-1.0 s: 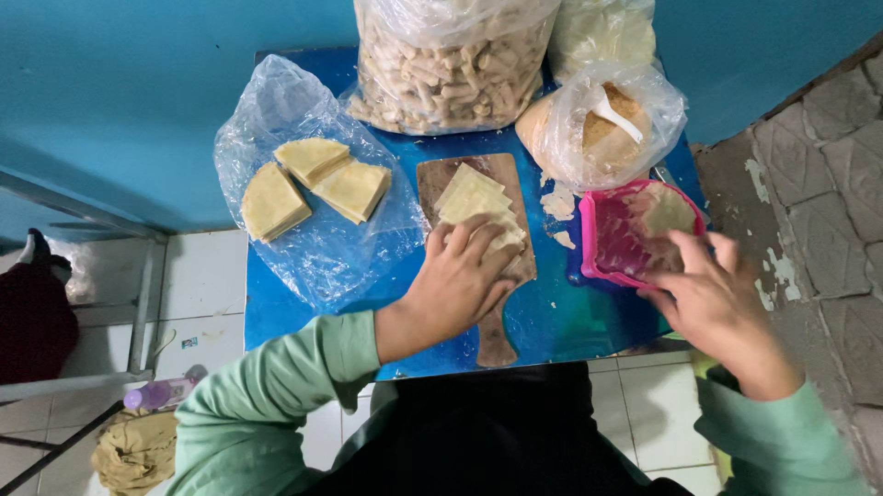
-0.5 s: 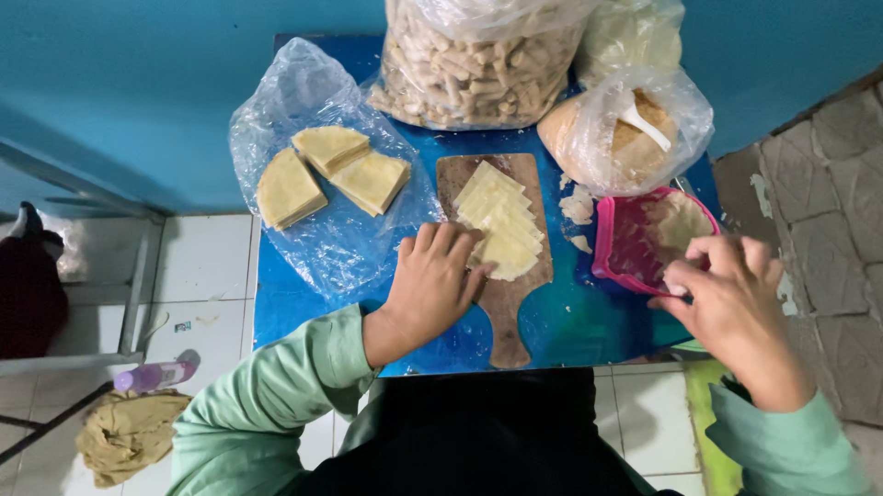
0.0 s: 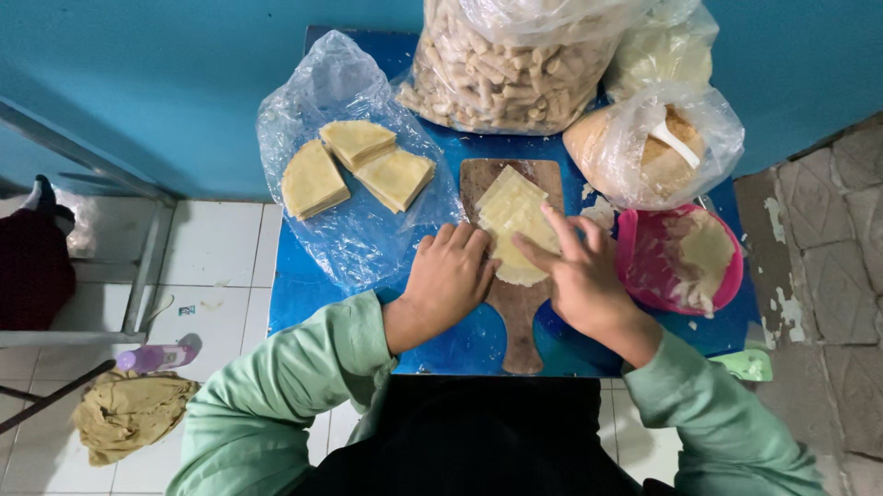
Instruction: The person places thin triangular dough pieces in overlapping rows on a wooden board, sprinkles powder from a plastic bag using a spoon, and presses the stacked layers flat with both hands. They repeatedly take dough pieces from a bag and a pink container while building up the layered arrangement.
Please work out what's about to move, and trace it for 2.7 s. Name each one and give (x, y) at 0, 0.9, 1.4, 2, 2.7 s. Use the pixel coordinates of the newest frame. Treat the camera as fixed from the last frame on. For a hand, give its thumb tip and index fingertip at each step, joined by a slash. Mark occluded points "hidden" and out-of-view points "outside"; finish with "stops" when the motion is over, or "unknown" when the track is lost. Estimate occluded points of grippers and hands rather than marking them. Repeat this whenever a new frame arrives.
white plastic spoon: (673, 141) (673, 141) (666, 131) (683, 113) (681, 135)
right hand: (561, 272)/(515, 239) (597, 260)/(587, 256) (685, 145)/(686, 145) (707, 127)/(700, 128) (719, 137)/(704, 140)

